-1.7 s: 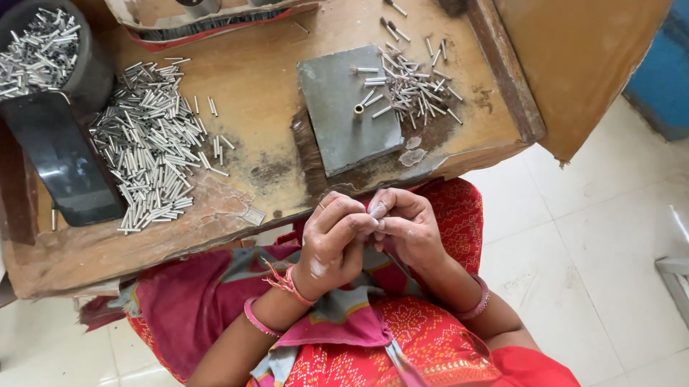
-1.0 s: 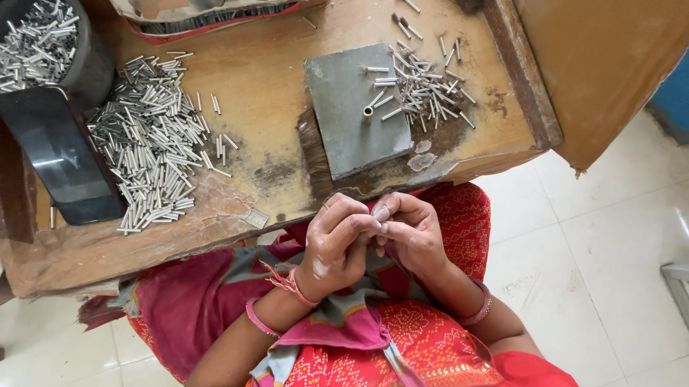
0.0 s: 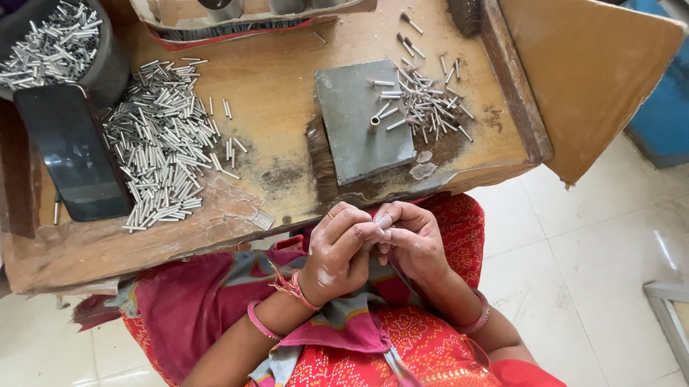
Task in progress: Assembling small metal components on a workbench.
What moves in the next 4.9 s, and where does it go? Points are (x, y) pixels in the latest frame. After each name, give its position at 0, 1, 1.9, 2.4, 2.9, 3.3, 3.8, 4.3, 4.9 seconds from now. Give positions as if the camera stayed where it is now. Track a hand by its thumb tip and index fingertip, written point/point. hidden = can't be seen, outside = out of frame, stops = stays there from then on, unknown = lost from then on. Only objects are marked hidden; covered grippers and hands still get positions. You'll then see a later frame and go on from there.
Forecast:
left hand: (372, 235)/(378, 229) (368, 239)/(379, 229) (374, 236)/(379, 230) (378, 239)/(381, 233) (374, 242)/(379, 231) (365, 254)/(375, 241) (370, 236)/(365, 229) (372, 234)/(365, 232) (374, 228)/(367, 227)
right hand: (385, 230)/(382, 227) (386, 230)/(384, 227) (388, 233)/(386, 230) (389, 238)/(386, 234) (391, 236)/(387, 232) (396, 247)/(386, 237) (396, 235)/(394, 232) (394, 231)/(392, 227) (388, 231)/(386, 225)

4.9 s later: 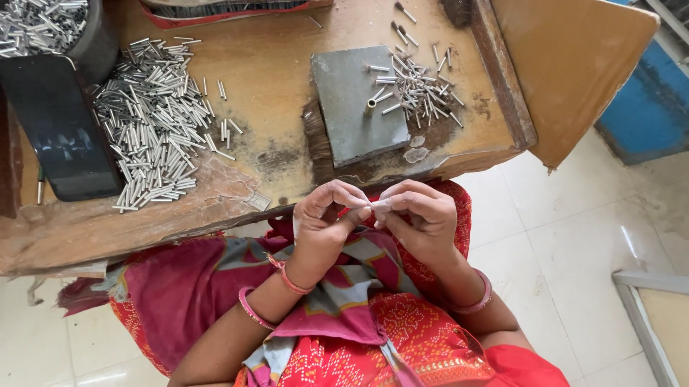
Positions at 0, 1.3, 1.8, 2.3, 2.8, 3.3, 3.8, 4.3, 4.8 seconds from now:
small metal tube with bristles: (372, 204) (368, 202) (367, 207) (368, 208) (373, 213) (374, 217) (368, 207) (352, 182) hidden
left hand: (368, 211)/(361, 209) (364, 210)/(355, 208) (359, 207)/(356, 211) (367, 208)/(359, 215) (368, 216)/(360, 219) (373, 217)/(360, 221) (365, 209)/(353, 210) (357, 190)/(351, 198) (324, 163)/(315, 161)
right hand: (381, 213)/(380, 207) (375, 206)/(374, 203) (377, 210)/(375, 203) (371, 212)/(374, 205) (376, 214)/(382, 209) (376, 223)/(382, 220) (378, 212)/(380, 207) (358, 198)/(356, 184) (376, 68)/(376, 82)

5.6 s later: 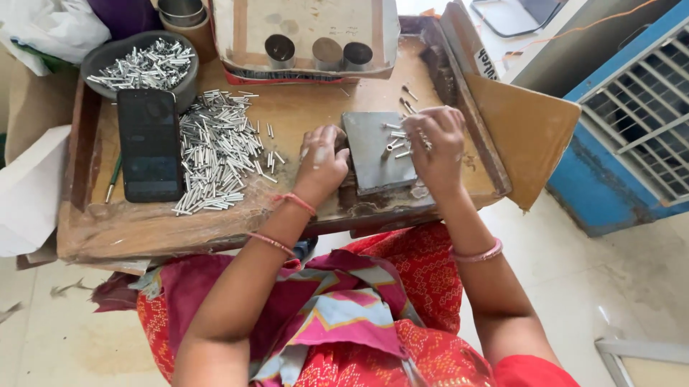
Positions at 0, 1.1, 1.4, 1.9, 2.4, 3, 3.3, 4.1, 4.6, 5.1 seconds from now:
small silver metal tube: hidden hidden hidden hidden hidden hidden hidden (366, 199) (371, 211) (372, 211)
thin tuft of brown bristles: hidden hidden (347, 160) (368, 202) (350, 194) (339, 196) (357, 207) (370, 202) (375, 209) (382, 216)
left hand: (345, 152)/(340, 137) (335, 164)/(331, 151) (334, 168)/(335, 161) (359, 204)/(366, 203) (338, 197)/(342, 193) (339, 199)/(335, 198) (323, 188)/(327, 184) (358, 201)/(364, 193) (361, 219)/(369, 205) (368, 220)/(364, 213)
right hand: (407, 124)/(408, 123) (344, 163)/(344, 154) (353, 160)/(352, 155) (374, 210)/(372, 201) (363, 193)/(366, 188) (347, 206)/(346, 193) (363, 208)/(363, 201) (377, 199)/(371, 201) (382, 211)/(374, 204) (398, 219)/(397, 214)

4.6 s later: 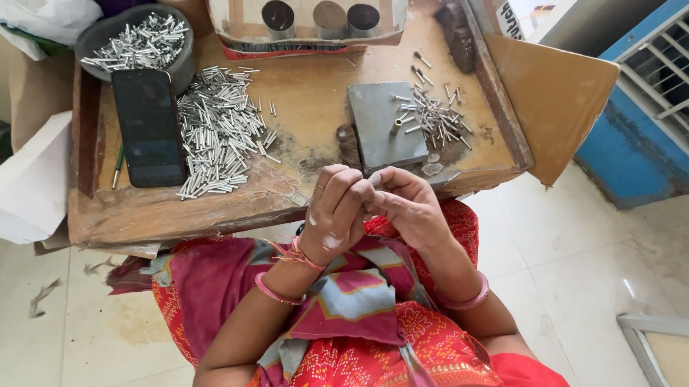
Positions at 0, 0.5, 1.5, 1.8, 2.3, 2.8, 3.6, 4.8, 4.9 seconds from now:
small silver metal tube: (372, 188) (374, 189) (377, 194) (381, 200) (382, 203) (383, 210) (373, 206) (379, 210) (379, 208)
thin tuft of brown bristles: (378, 186) (385, 193) (385, 198) (386, 200) (386, 203) hidden hidden (388, 210) (388, 210)
left hand: (362, 197)/(369, 182) (369, 198)/(365, 190) (374, 205)/(367, 199) (377, 205)/(371, 200) (378, 209)/(370, 203) (371, 211)/(374, 211) (375, 211)/(370, 206) (374, 211)/(364, 207) (372, 211)/(364, 206)
right hand: (385, 188)/(376, 181) (403, 196)/(400, 192) (386, 201)/(386, 190) (392, 203)/(391, 188) (394, 205)/(393, 198) (389, 207)/(391, 200) (379, 214)/(382, 203) (387, 214)/(401, 186) (389, 212)/(405, 185)

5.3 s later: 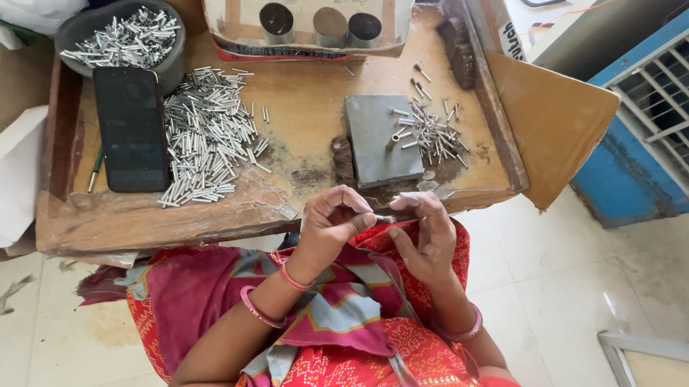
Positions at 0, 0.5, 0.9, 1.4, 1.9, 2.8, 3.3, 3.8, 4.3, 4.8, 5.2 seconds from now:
small silver metal tube: (382, 218) (381, 217) (379, 216) (373, 211) (373, 208) (378, 210) (379, 211) (377, 210) (372, 208) (378, 216) (352, 199)
left hand: (373, 217)/(365, 215) (376, 219)/(367, 217) (375, 217)/(366, 216) (370, 214)/(360, 214) (372, 213)/(364, 213) (376, 214)/(367, 213) (375, 206)/(369, 211) (375, 206)/(366, 217) (370, 207)/(361, 214) (379, 221)/(366, 222) (347, 200)/(341, 207)
right hand: (392, 225)/(407, 195) (391, 217)/(395, 212) (384, 218)/(388, 209) (377, 215)/(381, 208) (377, 212)/(383, 207) (378, 216)/(386, 214) (384, 214)/(387, 209) (380, 213)/(385, 210) (375, 212)/(381, 209) (384, 222)/(382, 219) (352, 221)/(358, 200)

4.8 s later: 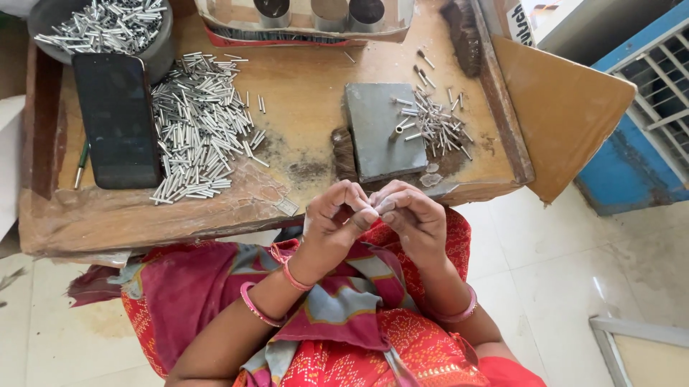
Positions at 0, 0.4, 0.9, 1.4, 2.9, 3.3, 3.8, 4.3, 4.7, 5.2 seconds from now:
small silver metal tube: (376, 211) (349, 193) (378, 203) hidden hidden hidden hidden hidden hidden hidden
left hand: (377, 215)/(363, 217) (344, 193)/(338, 201) (378, 208)/(367, 215) (344, 180)/(334, 195) (368, 196)/(356, 205) (376, 205)/(364, 209) (379, 213)/(368, 216) (343, 181)/(334, 185) (332, 165)/(322, 173) (354, 186)/(351, 179)
right hand: (382, 217)/(381, 213) (349, 216)/(356, 195) (387, 199)/(386, 193) (390, 195)/(391, 189) (381, 205)/(384, 197) (382, 211)/(385, 201) (377, 222)/(379, 211) (437, 203)/(438, 197) (412, 191)/(411, 183) (404, 173)/(404, 170)

